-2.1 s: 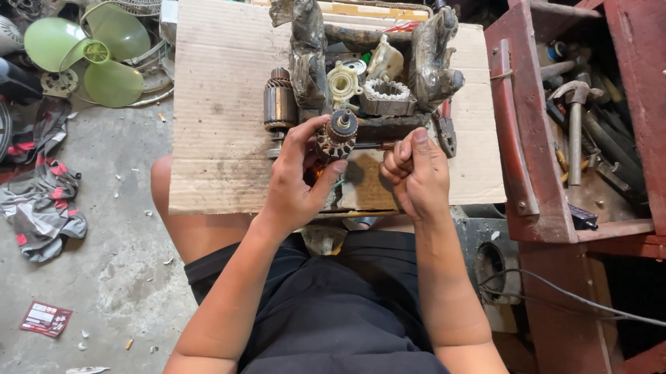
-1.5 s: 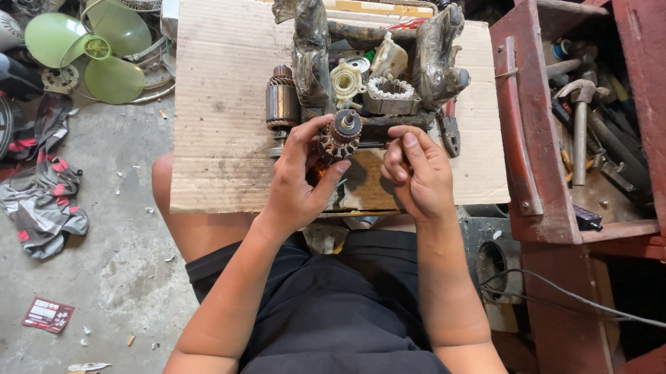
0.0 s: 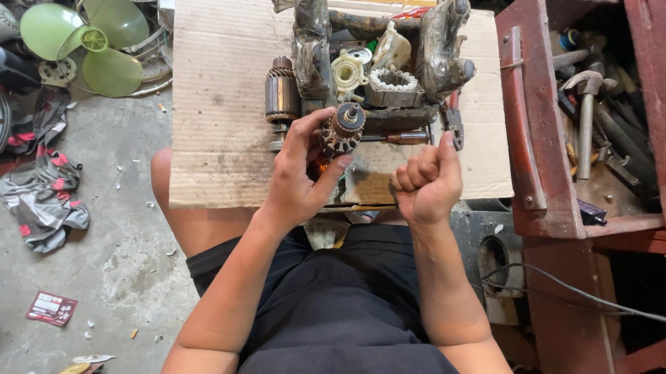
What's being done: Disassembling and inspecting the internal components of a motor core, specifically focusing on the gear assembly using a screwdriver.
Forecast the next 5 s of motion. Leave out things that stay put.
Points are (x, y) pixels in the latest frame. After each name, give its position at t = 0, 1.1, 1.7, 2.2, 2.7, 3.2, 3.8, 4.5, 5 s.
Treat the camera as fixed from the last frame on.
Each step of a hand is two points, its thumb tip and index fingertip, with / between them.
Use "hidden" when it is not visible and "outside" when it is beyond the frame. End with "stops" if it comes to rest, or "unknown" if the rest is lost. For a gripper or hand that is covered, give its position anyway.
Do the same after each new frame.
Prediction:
motor armature with open slots and copper commutator: (342, 131) (344, 130) (343, 130) (346, 132) (347, 132) (344, 133) (341, 136) (357, 138) (367, 142)
screwdriver with dirty white handle: (431, 135) (431, 135) (431, 135) (439, 138) (450, 137) (473, 146) (439, 152) (461, 137) (452, 124)
small ball of copper wire: hidden (415, 150) (390, 154) (363, 151) stops
left hand: (344, 155)/(327, 110) (347, 155)/(327, 110) (346, 155)/(326, 109) (343, 157)/(335, 111) (343, 158)/(336, 108) (343, 156)/(335, 105) (345, 159)/(333, 102) (358, 161)/(346, 100) (365, 164)/(358, 107)
right hand: (458, 138)/(435, 179) (412, 154)/(404, 142) (384, 159)/(390, 145) (435, 149)/(448, 131) (449, 159)/(439, 141) (420, 150)/(429, 146) (404, 145)/(412, 143) (402, 139)/(409, 138) (411, 141)/(413, 140)

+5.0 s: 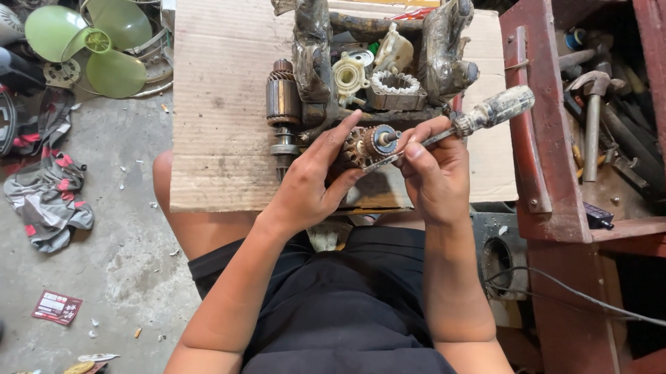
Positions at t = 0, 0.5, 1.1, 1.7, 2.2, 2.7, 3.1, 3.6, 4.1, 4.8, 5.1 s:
motor armature with open slots and copper commutator: (368, 146) (356, 139) (352, 136) (351, 135) (360, 134) (358, 134) (353, 136) (336, 143) (327, 136) (333, 134) (333, 135)
screwdriver with dirty white handle: (455, 130) (465, 148) (466, 131) (434, 144) stops
left hand: (366, 169)/(359, 111) (364, 162)/(347, 113) (352, 163)/(340, 117) (360, 161)/(334, 117) (351, 162)/(339, 117) (357, 165)/(340, 114) (344, 165)/(347, 109) (338, 168)/(338, 113) (336, 157)/(333, 114) (340, 161)/(335, 119) (342, 159)/(335, 114)
right hand: (413, 145)/(415, 144) (420, 158)/(420, 155) (440, 147)/(443, 147) (356, 161)/(365, 144) (365, 154)/(364, 155) (376, 166)/(371, 165) (341, 187)/(342, 188) (368, 173)/(364, 176) (410, 151)/(407, 154) (399, 155)/(398, 156) (376, 149)/(374, 140)

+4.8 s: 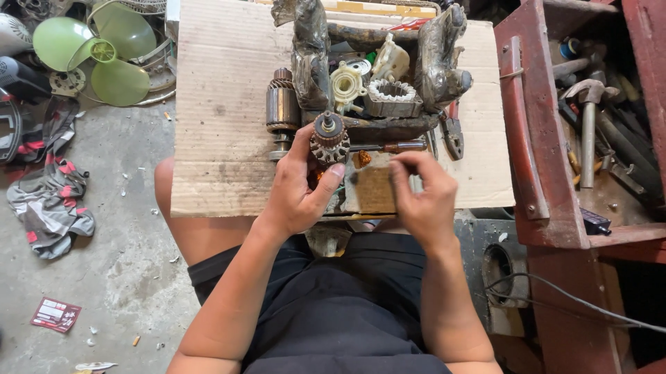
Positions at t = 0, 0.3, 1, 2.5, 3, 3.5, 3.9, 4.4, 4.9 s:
motor armature with open slots and copper commutator: (330, 140) (330, 141) (332, 143) (349, 142) (335, 141) (331, 143) (337, 141) stops
screwdriver with amber handle: (390, 148) (390, 148) (390, 148) (390, 148) (390, 148) (390, 148) (390, 148) (387, 163) (395, 162)
left hand: (337, 166)/(333, 126) (338, 164)/(332, 121) (335, 168)/(332, 122) (360, 169)/(343, 115) (345, 169)/(332, 121) (342, 171)/(333, 120) (352, 166)/(331, 118) stops
right hand: (395, 160)/(394, 161) (372, 154)/(370, 146) (403, 141)/(397, 138) (347, 162)/(349, 159) (409, 137)/(410, 140) (395, 144)/(386, 143) (355, 179)/(363, 148) (396, 150)/(385, 148) (420, 137)/(428, 166)

